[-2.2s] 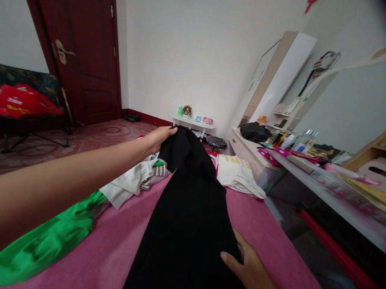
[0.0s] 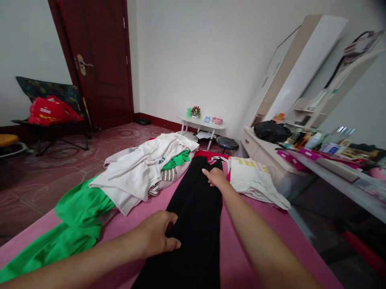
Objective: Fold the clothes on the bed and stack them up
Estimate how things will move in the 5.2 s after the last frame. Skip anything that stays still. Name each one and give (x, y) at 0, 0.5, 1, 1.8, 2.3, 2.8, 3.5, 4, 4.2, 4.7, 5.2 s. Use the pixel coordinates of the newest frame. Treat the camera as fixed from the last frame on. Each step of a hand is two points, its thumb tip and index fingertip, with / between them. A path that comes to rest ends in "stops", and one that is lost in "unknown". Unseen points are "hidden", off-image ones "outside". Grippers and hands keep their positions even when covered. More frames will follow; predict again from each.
black trousers with white panels: (194, 215) (190, 223) (196, 209) (197, 234) (189, 256) (188, 240) (185, 259) (183, 257) (184, 257) (186, 258) (188, 253)
left hand: (179, 244)/(171, 235) (177, 225)/(176, 217) (194, 261)/(203, 256) (194, 240)/(204, 217) (195, 244)/(202, 221) outside/(192, 286) (164, 236)/(173, 237) (170, 245)/(180, 241) (169, 244)/(180, 238) (177, 250)/(185, 254) outside
right hand: (203, 168)/(207, 171) (219, 155)/(219, 154) (218, 173)/(222, 169) (214, 173)/(215, 167) (216, 215)/(215, 205) outside outside outside outside outside outside

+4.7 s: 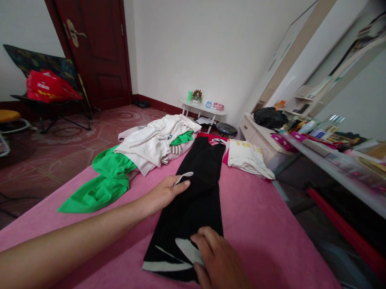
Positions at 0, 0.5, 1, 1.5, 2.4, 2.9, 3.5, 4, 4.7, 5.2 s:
black trousers with white panels: (195, 197) (196, 196) (195, 194) (213, 183) (204, 174) (237, 145) (203, 169) (204, 168) (200, 169) (199, 170)
left hand: (194, 182)/(197, 189) (192, 256)/(197, 248) (173, 190)/(187, 192) (192, 174)/(195, 177) (195, 159)/(189, 148) (208, 135)/(206, 131) (188, 156)/(194, 159) (196, 169)/(197, 171) (195, 170)/(187, 175) (189, 168)/(180, 164)
right hand: (207, 264)/(192, 243) (229, 238)/(217, 238) (222, 204)/(206, 198) (236, 192)/(220, 192) (222, 168)/(224, 165) (254, 151)/(257, 149) (227, 164)/(225, 160) (219, 168)/(215, 169) (204, 160)/(209, 153) (213, 168)/(222, 163)

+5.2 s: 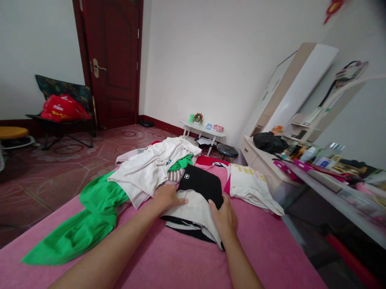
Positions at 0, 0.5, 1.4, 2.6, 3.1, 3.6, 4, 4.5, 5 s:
black trousers with white panels: (198, 202) (215, 194) (253, 179) (254, 182) (253, 185) stops
plain white T-shirt: (150, 168) (150, 168) (150, 168) (150, 168) (150, 168) (150, 168) (150, 168) (151, 169) (217, 251)
left hand: (187, 200)/(177, 194) (231, 249)/(233, 237) (212, 216)/(210, 224) (211, 218)/(213, 224) (209, 220)/(211, 224) (204, 223)/(208, 223) (185, 234)/(192, 233) (136, 161)/(134, 159) (242, 275)/(234, 249)
right hand: (213, 200)/(224, 194) (214, 198)/(215, 195) (264, 179)/(262, 181) (235, 181)/(235, 173) (224, 196)/(231, 187) (223, 214)/(230, 206) (225, 216)/(229, 208) (225, 216)/(229, 210) unknown

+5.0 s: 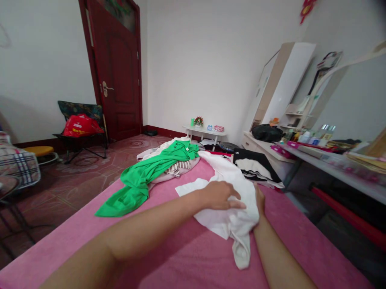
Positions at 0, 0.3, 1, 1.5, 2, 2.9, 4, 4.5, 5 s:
plain white T-shirt: (226, 205) (227, 200) (217, 192) (202, 193) (203, 182) (181, 192) (245, 169) (214, 187) (213, 169)
left hand: (242, 205)/(237, 198) (226, 208)/(227, 200) (193, 170)/(192, 167) (179, 166)/(179, 164) (174, 165)/(173, 163) unknown

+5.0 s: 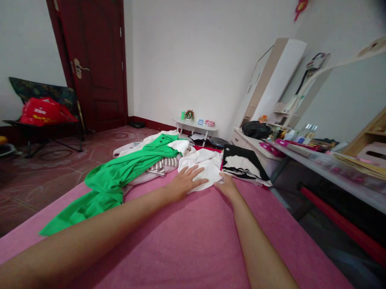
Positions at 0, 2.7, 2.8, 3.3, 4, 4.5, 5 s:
plain white T-shirt: (202, 167) (181, 234) (182, 231) (181, 222) (188, 224) (189, 208) (188, 219)
left hand: (188, 188)/(207, 181) (185, 200)/(189, 198) (188, 200)/(192, 195) (145, 156)/(148, 157) (174, 172)/(175, 168) (184, 154)/(182, 146) (189, 171)/(191, 166)
right hand: (214, 183)/(217, 174) (228, 186)/(232, 176) (223, 187)/(230, 176) (240, 193)/(242, 187) (232, 194)/(234, 194) (228, 161)/(234, 154) (211, 177)/(210, 171)

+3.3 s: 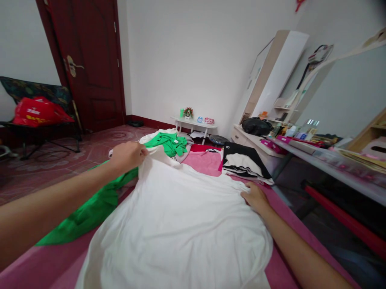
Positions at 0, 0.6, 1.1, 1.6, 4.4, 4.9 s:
plain white T-shirt: (181, 225) (188, 227) (188, 210) (189, 220) (204, 225) (205, 213)
left hand: (142, 156)/(144, 157) (173, 172)/(174, 167) (183, 153)/(181, 144) (189, 171)/(190, 165) (204, 197)/(207, 188) (206, 198)/(209, 188)
right hand: (242, 192)/(244, 186) (233, 194)/(236, 194) (228, 159)/(235, 152) (212, 176)/(211, 170) (244, 182)/(245, 183) (243, 174)/(240, 170)

